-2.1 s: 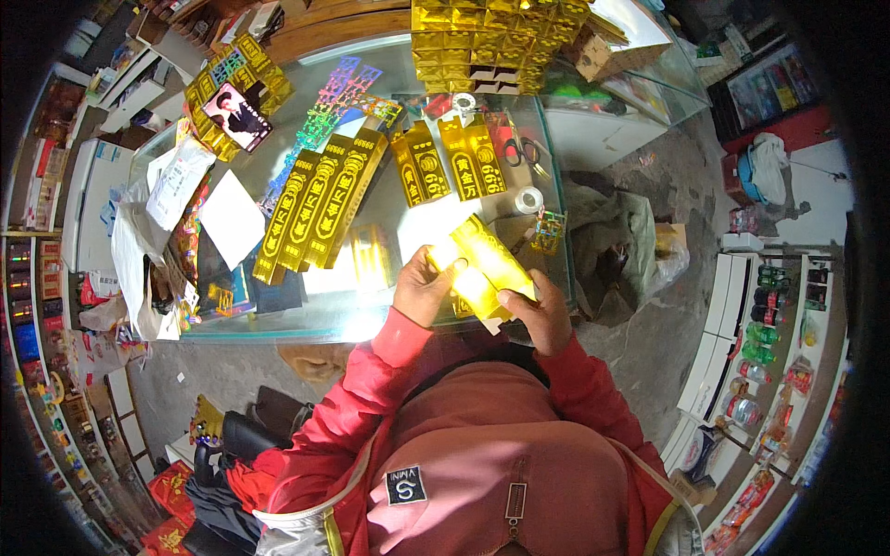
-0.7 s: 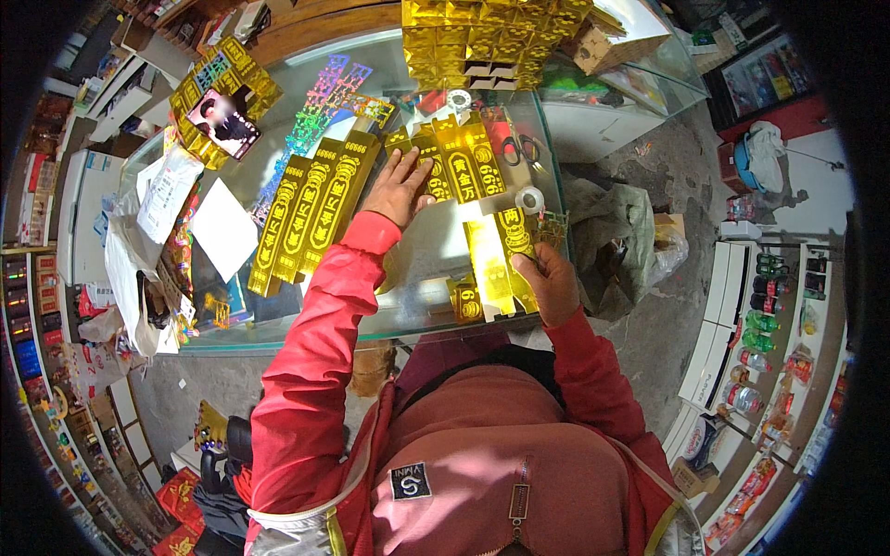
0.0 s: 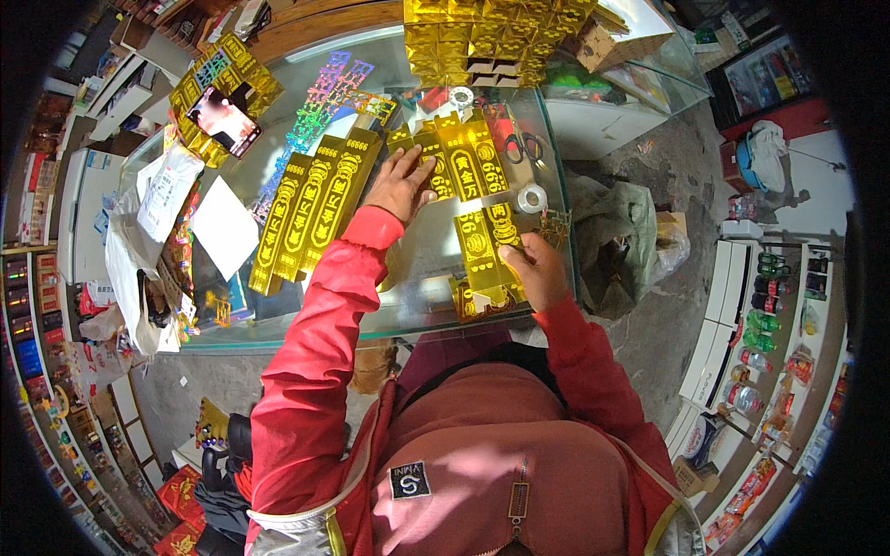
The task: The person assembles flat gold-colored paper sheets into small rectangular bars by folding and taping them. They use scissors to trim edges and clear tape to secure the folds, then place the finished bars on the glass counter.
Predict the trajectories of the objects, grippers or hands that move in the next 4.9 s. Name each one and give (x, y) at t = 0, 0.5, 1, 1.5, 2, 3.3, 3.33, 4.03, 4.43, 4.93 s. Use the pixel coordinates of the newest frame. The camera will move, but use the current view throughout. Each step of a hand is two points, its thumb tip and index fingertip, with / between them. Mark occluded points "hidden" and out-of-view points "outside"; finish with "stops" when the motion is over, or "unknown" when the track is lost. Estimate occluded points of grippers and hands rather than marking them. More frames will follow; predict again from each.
flat gold paper box sheet: (489, 250) (443, 238) stops
left hand: (429, 195)/(432, 160) (423, 184)/(432, 161) (439, 217)/(432, 159) stops
right hand: (504, 249)/(508, 254) (452, 242)/(463, 238) (448, 244)/(455, 245) (451, 242)/(459, 241) (453, 240)/(471, 234) (469, 250)/(464, 229) (468, 251)/(462, 228) (456, 258)/(455, 222) stops

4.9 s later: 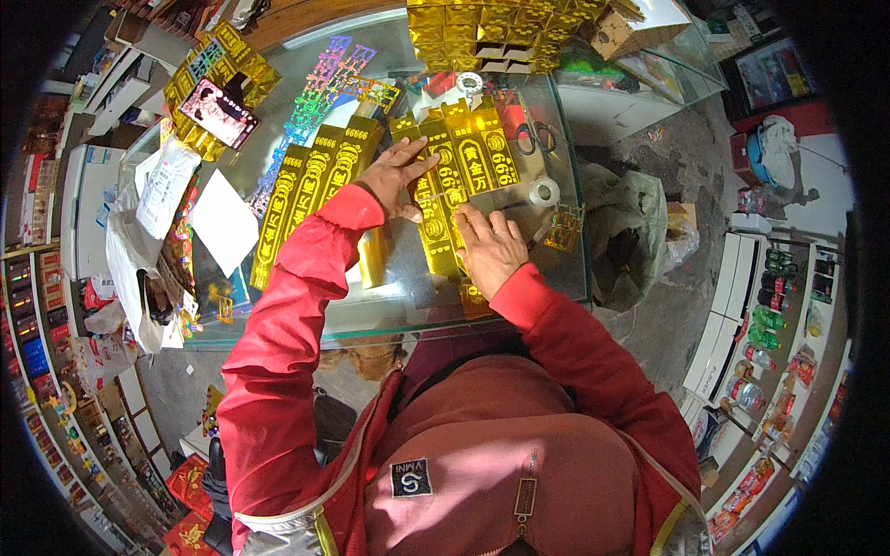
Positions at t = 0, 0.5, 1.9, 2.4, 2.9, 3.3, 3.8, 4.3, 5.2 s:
flat gold paper box sheet: (445, 234) (443, 232) (451, 235) (451, 236) (452, 236) (450, 236) (450, 234) (449, 234) (404, 229)
right hand: (464, 252)/(463, 216) (465, 248)/(463, 215) (509, 245)/(505, 243) (507, 241)/(500, 239) (493, 245)/(493, 243) (490, 248)/(487, 242) (492, 242)/(485, 232) (487, 232)/(479, 218) (505, 271)/(504, 251)

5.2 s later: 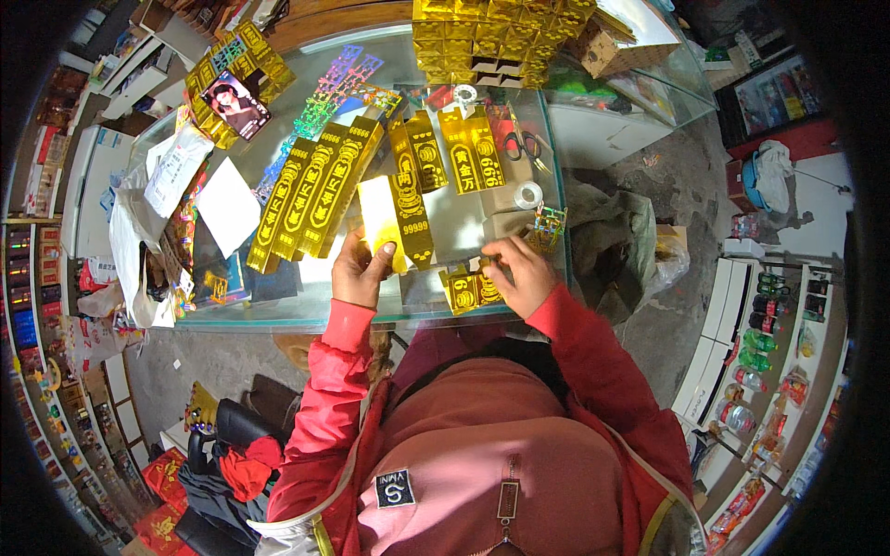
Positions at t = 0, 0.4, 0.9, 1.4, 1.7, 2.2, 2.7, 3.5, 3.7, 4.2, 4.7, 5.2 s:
flat gold paper box sheet: (395, 221) (414, 206) (432, 175) (453, 163) stops
short gold paper sleeve: (473, 289) (474, 292) (475, 294) (486, 268) (480, 291) (412, 252) (397, 247) (403, 234) (411, 235) (431, 238) (464, 249) (471, 258)
small gold paper end piece with flaps: hidden hidden hidden (478, 288) (478, 288) (478, 288) (476, 289) (487, 270) (509, 245) (508, 245) (505, 228) (505, 228)
left hand: (391, 246)/(378, 227) (404, 231)/(390, 207) (423, 201)/(402, 173) (422, 216)/(418, 204) (467, 282)/(465, 286) (389, 263)/(391, 262) (387, 262)/(382, 262) (390, 249)/(382, 241) (397, 250)/(388, 241) (408, 254)/(405, 245) (440, 262)/(438, 251) (443, 266)/(439, 252)
right hand: (489, 268)/(488, 249) (489, 297)/(487, 276) (483, 306)/(489, 279) (499, 277)/(506, 269) (489, 291)/(494, 283) (508, 264)/(509, 256) (485, 301)/(495, 270) (501, 270)/(508, 243) (516, 257)/(527, 228) (513, 253)/(519, 249) (487, 269)/(492, 259) (493, 262)/(495, 250)

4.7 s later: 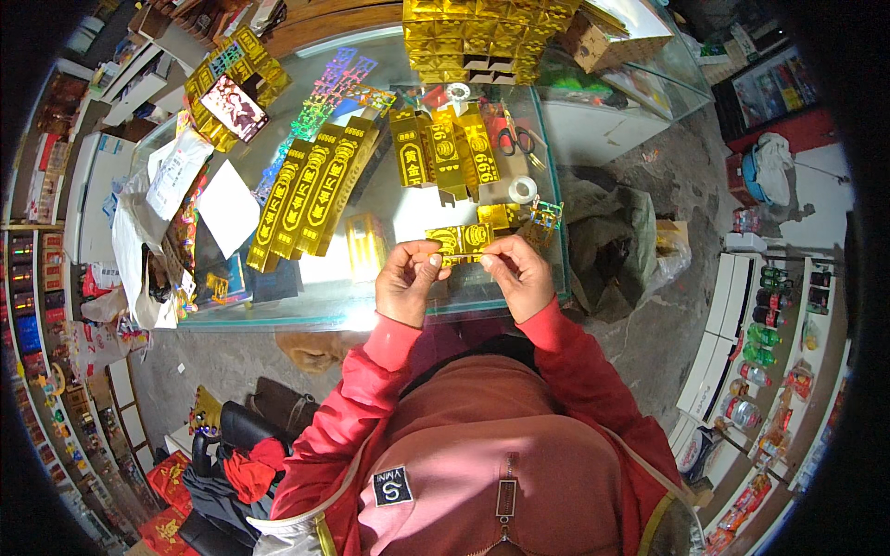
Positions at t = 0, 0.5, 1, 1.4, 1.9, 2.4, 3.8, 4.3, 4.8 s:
short gold paper sleeve: (459, 243) (465, 252) (467, 253) (464, 259) (460, 260) (461, 290) (469, 294) (403, 270) (405, 268)
left hand: (436, 257)/(433, 247) (438, 261)/(434, 248) (435, 261)/(439, 256) (448, 271)/(444, 267) (430, 261)/(443, 266) (430, 308)/(476, 255) (448, 281)/(448, 279) (386, 273)/(389, 278) (378, 259)/(388, 263)
right hand: (483, 264)/(488, 254) (489, 256)/(490, 245) (495, 255)/(488, 252) (492, 260)/(490, 253) (492, 266)/(496, 244) (486, 284)/(485, 270) (498, 292)/(491, 284) (545, 206)/(544, 201) (502, 141)/(518, 140)

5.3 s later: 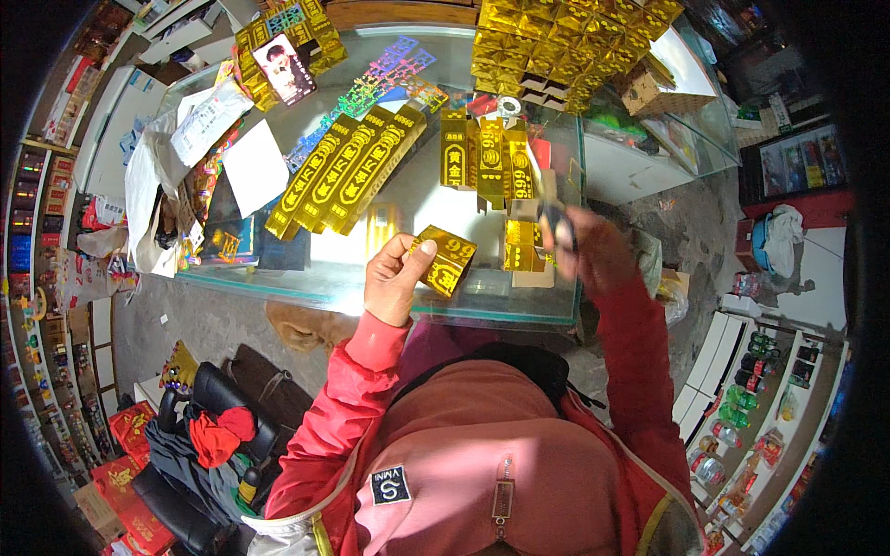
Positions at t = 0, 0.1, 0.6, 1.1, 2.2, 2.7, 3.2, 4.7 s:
short gold paper sleeve: (441, 260) (446, 257) (448, 253) (457, 276) (466, 284) stops
black-handled scissors: (555, 215) (544, 265) (514, 306) (512, 350) (521, 352) (523, 354) (516, 345) (529, 357)
left hand: (427, 244)/(430, 253) (431, 242)/(433, 251) (435, 242)/(433, 249) (453, 267)/(440, 275) (466, 280)/(455, 279) (467, 283)/(456, 282) (466, 266)/(458, 269) (465, 276)/(447, 279)
right hand: (569, 218)/(548, 227) (553, 283)/(537, 279) (510, 318)/(520, 307) (506, 378)/(521, 365) (513, 379)/(531, 371) (515, 382)/(535, 373) (515, 370)/(543, 355) (522, 387)/(545, 376)

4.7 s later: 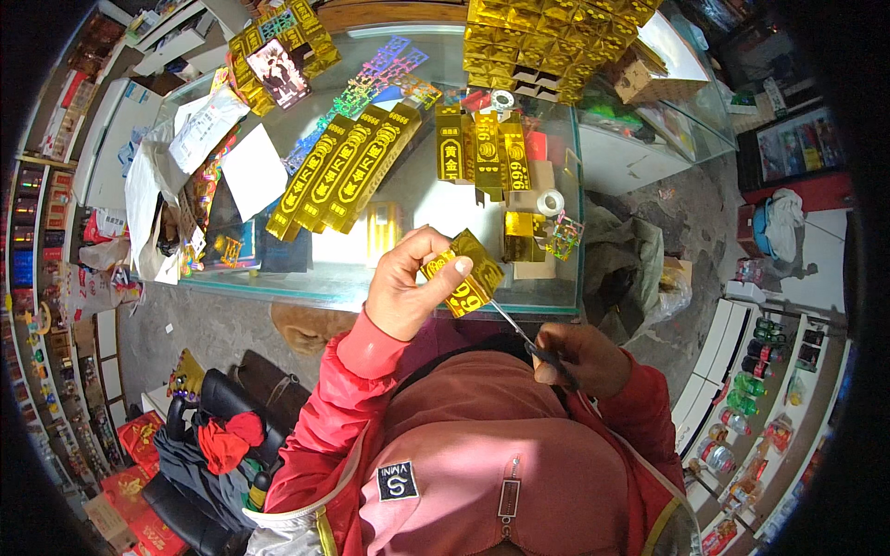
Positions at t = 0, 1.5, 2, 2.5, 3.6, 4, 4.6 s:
short gold paper sleeve: (464, 274) (472, 282) (477, 273) (479, 279) (487, 271) (490, 274) (494, 281)
black-handled scissors: (531, 345) (522, 335) (540, 342) (542, 342) (550, 350) stops
left hand: (464, 267)/(447, 271) (473, 254)/(458, 272) (476, 265)/(447, 271) (479, 276)/(453, 277) (470, 265)/(466, 271) (473, 273)/(466, 279) (477, 282)/(471, 283)
right hand: (527, 377)/(549, 365) (523, 359)/(553, 341) (538, 373)/(553, 358) (540, 367)/(556, 363) (543, 388)/(561, 360) (549, 379)/(568, 359) (550, 378)/(567, 363)

